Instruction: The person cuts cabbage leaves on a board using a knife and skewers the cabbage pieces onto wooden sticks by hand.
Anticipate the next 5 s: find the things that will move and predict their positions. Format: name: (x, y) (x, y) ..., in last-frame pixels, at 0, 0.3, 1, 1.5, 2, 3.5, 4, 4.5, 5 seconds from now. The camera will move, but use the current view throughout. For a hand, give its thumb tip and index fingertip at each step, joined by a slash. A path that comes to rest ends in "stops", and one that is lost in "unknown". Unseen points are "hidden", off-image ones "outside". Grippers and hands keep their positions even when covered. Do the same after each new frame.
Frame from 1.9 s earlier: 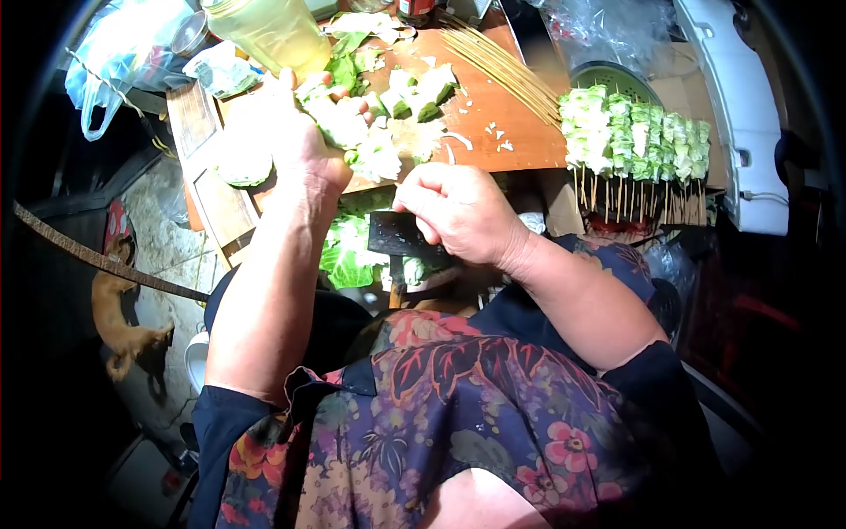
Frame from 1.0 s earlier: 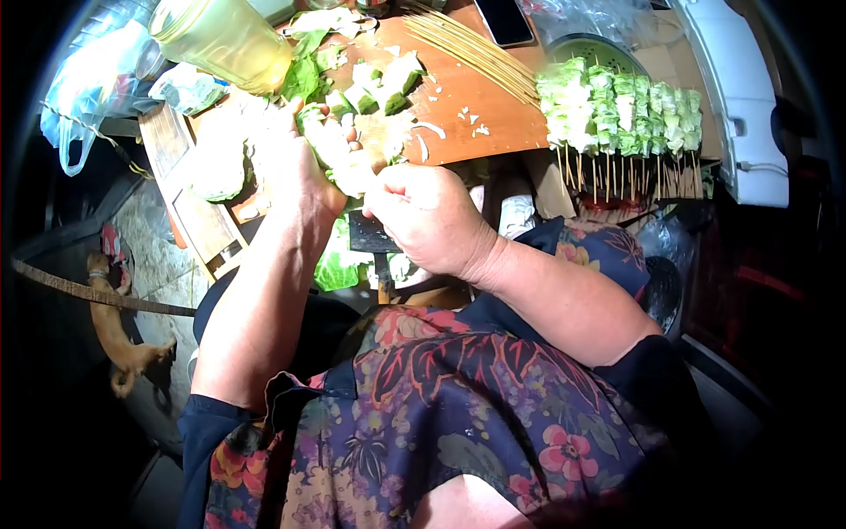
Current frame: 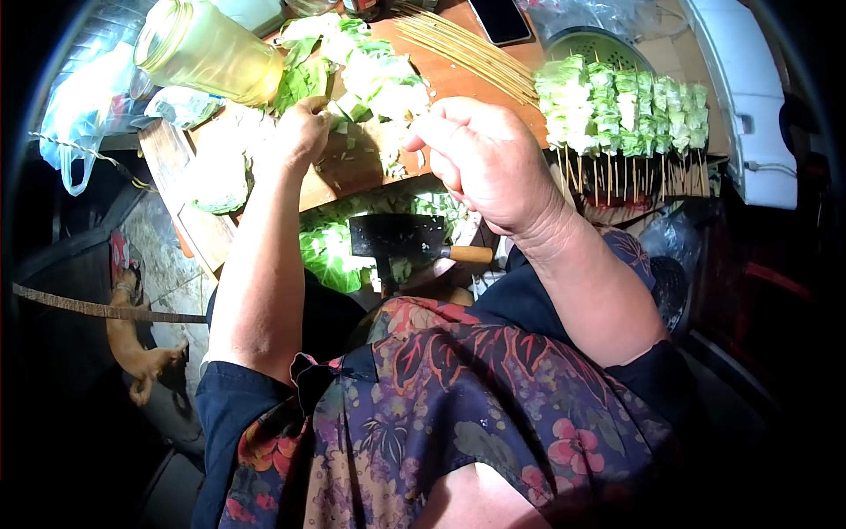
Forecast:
wooden skewer with cabbage: (378, 77) (376, 83) (355, 123) (336, 147) (341, 147) (331, 155) (347, 153) (349, 165) (388, 161)
cut cabbage piece: (336, 114) (334, 122) (287, 114) (256, 97) (262, 82) (293, 122) (296, 123) hidden hidden
left hand: (331, 113)/(325, 105) (335, 124)/(331, 128) (296, 116)/(294, 113) (254, 102)/(244, 89) (259, 94)/(251, 75) (274, 107)/(277, 101) (275, 108)/(278, 103) (289, 125)/(286, 125) (337, 135)/(331, 130)
right hand: (425, 128)/(418, 157) (419, 122)/(409, 148) (401, 172)/(402, 193) (374, 192)/(380, 211) (381, 195)/(383, 214) (352, 200)/(358, 217) (376, 205)/(383, 215) (396, 228)/(404, 235) (435, 233)/(437, 240)

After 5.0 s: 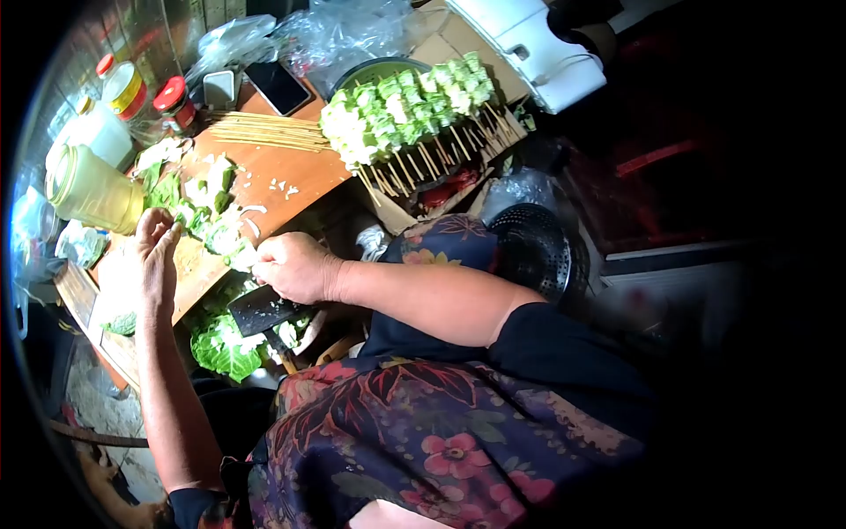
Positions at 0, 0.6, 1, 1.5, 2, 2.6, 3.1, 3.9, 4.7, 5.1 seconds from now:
wooden skewer with cabbage: (218, 235) (250, 211) (358, 130) (359, 124) (358, 128) (349, 126) stops
wooden skewer with cabbage: hidden hidden hidden hidden hidden hidden hidden (257, 128) (247, 167) (191, 229)
cut cabbage piece: hidden hidden hidden hidden hidden hidden (202, 213) (196, 207) (161, 215) (151, 216)
left hand: (176, 225)/(171, 222) (198, 229)/(194, 229) (236, 255)/(231, 260) (236, 275)/(232, 258) (236, 277)/(230, 259) (175, 222)/(173, 221) (197, 212)/(194, 216) (194, 211)/(191, 210) (159, 218)/(154, 210) (151, 220)/(149, 217)
right hand: (257, 268)/(265, 276) (300, 241)/(299, 252) (396, 163)/(386, 171) (390, 154)/(382, 160) (382, 160)/(381, 166) (325, 182)/(324, 163) (280, 179)/(283, 170) (283, 144)/(285, 142) (277, 181)/(287, 176) (226, 236)/(231, 232)

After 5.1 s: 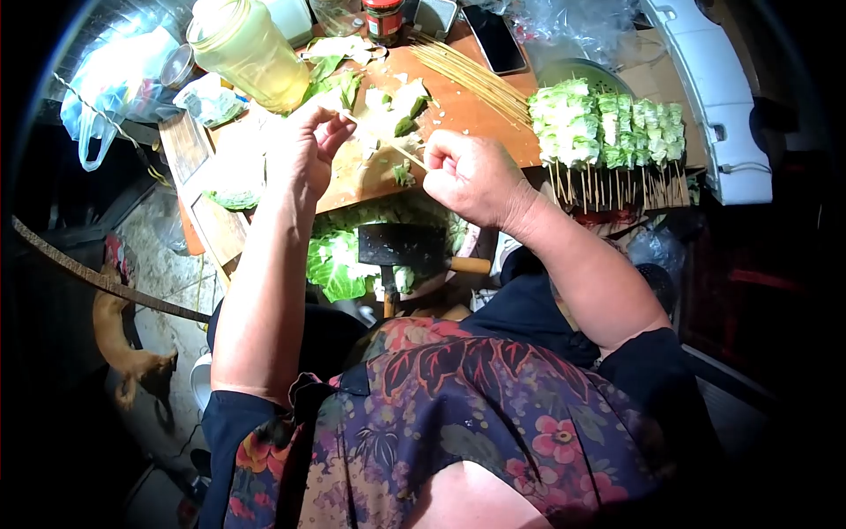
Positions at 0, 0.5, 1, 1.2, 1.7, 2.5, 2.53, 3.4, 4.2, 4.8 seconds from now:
wooden skewer with cabbage: (394, 145) (371, 132) (374, 116) (375, 116) (375, 119) (441, 78) (445, 77) (434, 78) (409, 92) (350, 143)
cut cabbage piece: (330, 106) (319, 92) (384, 112) (385, 118) (388, 125) (443, 79) (447, 78) (435, 80) (413, 97) (366, 150)
cut cabbage piece: hidden hidden hidden hidden hidden hidden hidden hidden (403, 127) (280, 98)
left hand: (330, 110)/(325, 106) (322, 97)/(313, 86) (389, 133)/(378, 104) (387, 132)/(376, 104) (394, 138)/(379, 116) (369, 120)/(366, 118) (372, 119)/(369, 118) (397, 143)/(385, 146) (410, 136)/(397, 134) (271, 103)/(277, 100)
right hand: (436, 174)/(442, 172) (414, 164)/(420, 176) (400, 141)/(402, 158) (398, 132)/(394, 146) (405, 139)/(399, 153) (452, 106)/(444, 120) (454, 105)/(446, 120) (458, 103)/(444, 119) (439, 120)/(427, 131) (389, 181)/(392, 195)

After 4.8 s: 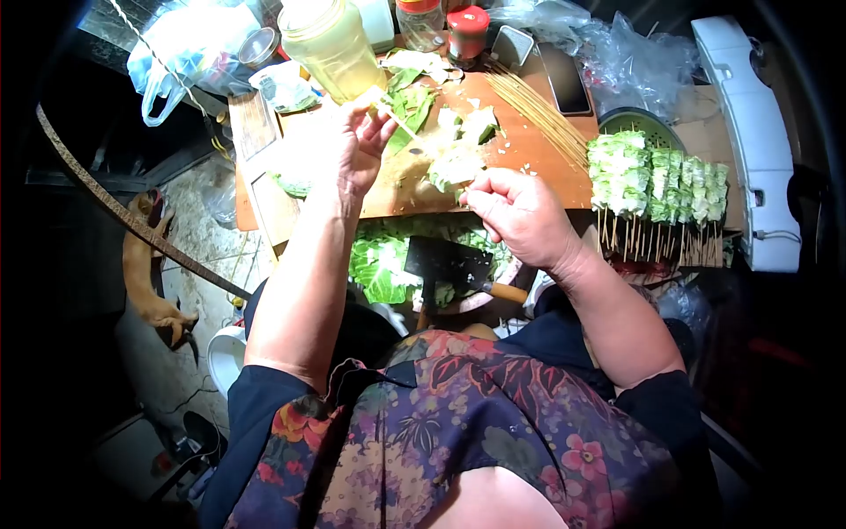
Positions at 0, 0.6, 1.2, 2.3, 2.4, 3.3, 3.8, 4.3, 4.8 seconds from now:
wooden skewer with cabbage: (442, 157) (445, 161) (464, 157) (457, 137) (455, 127) (527, 112) (511, 113) (509, 115) (474, 148)
cut cabbage piece: (371, 99) (366, 90) (427, 112) (449, 125) (447, 120) hidden hidden hidden hidden
cut cabbage piece: hidden hidden hidden hidden hidden (451, 122) (444, 144) (437, 153) (409, 89)
left hand: (364, 102)/(367, 101) (365, 95)/(359, 82) (415, 108)/(411, 97) (449, 131)/(435, 109) (433, 113)/(426, 98) (443, 123)/(443, 109) (448, 140)/(439, 136) (439, 148)/(433, 147) (405, 92)/(400, 94)
right hand: (471, 199)/(471, 211) (477, 200)/(477, 213) (485, 193)/(487, 209) (476, 169)/(473, 174) (479, 161)/(476, 170) (547, 155)/(536, 163) (533, 158)/(532, 167) (530, 159)/(525, 172) (502, 185)/(501, 197)

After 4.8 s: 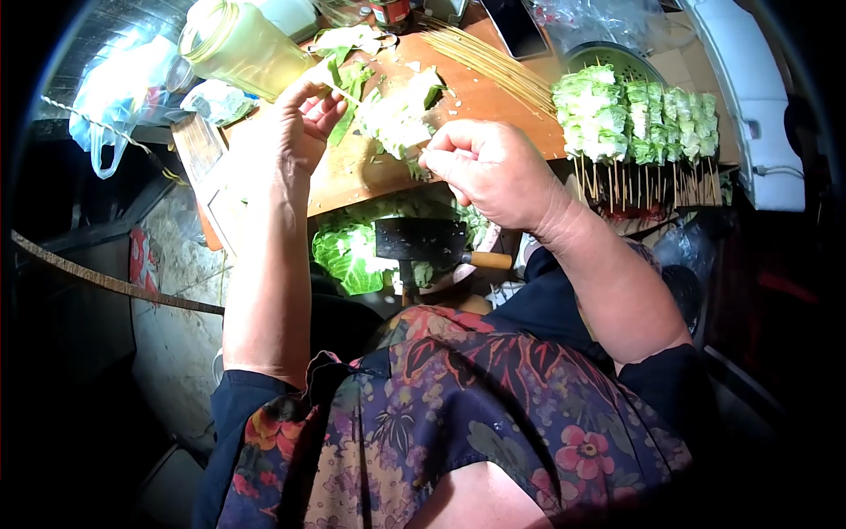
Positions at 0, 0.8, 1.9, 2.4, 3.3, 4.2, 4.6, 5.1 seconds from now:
wooden skewer with cabbage: (390, 124) (383, 134) (495, 49) (486, 61) (403, 142) (527, 41) (534, 37) (513, 44)
cut cabbage piece: hidden hidden hidden (412, 106) (326, 80) hidden hidden hidden
left hand: (318, 80)/(318, 82) (295, 83)/(301, 67) (418, 101)/(406, 99) (417, 95)/(409, 89) (326, 88)/(316, 73) (409, 70)/(404, 64) (431, 80)/(424, 71) (425, 72)/(419, 72)
right hand: (430, 160)/(434, 172) (425, 169)/(427, 180) (515, 95)/(494, 110) (502, 116)/(489, 133) (437, 186)/(439, 197) (546, 98)/(523, 108) (539, 99)/(524, 117) (527, 105)/(509, 119)

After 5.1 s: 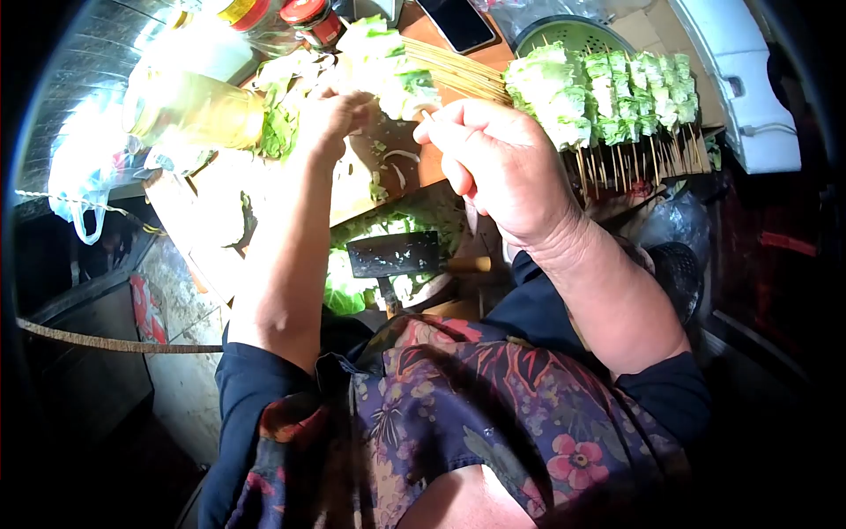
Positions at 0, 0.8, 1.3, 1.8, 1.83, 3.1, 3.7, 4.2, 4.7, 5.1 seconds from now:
wooden skewer with cabbage: (387, 69) (275, 217) (285, 197) (333, 150) (342, 138) (602, 99) (577, 95) stops
cut cabbage piece: (364, 104) (198, 179) (227, 183) hidden hidden hidden hidden hidden hidden hidden
left hand: (362, 90)/(357, 91) (197, 186)/(186, 166) (216, 183)/(214, 168) (245, 186)/(227, 150) (247, 187)/(228, 151) (288, 199)/(279, 161) (204, 189)/(198, 176) (200, 222)/(195, 219) (228, 207)/(225, 202) (194, 219)/(184, 200)
right hand: (438, 124)/(423, 144) (349, 281)/(362, 289) (337, 261)/(351, 272) (404, 215)/(405, 214) (411, 208)/(411, 208) (618, 151)/(623, 144) outside outside (398, 285)/(384, 263) (404, 173)/(425, 128)

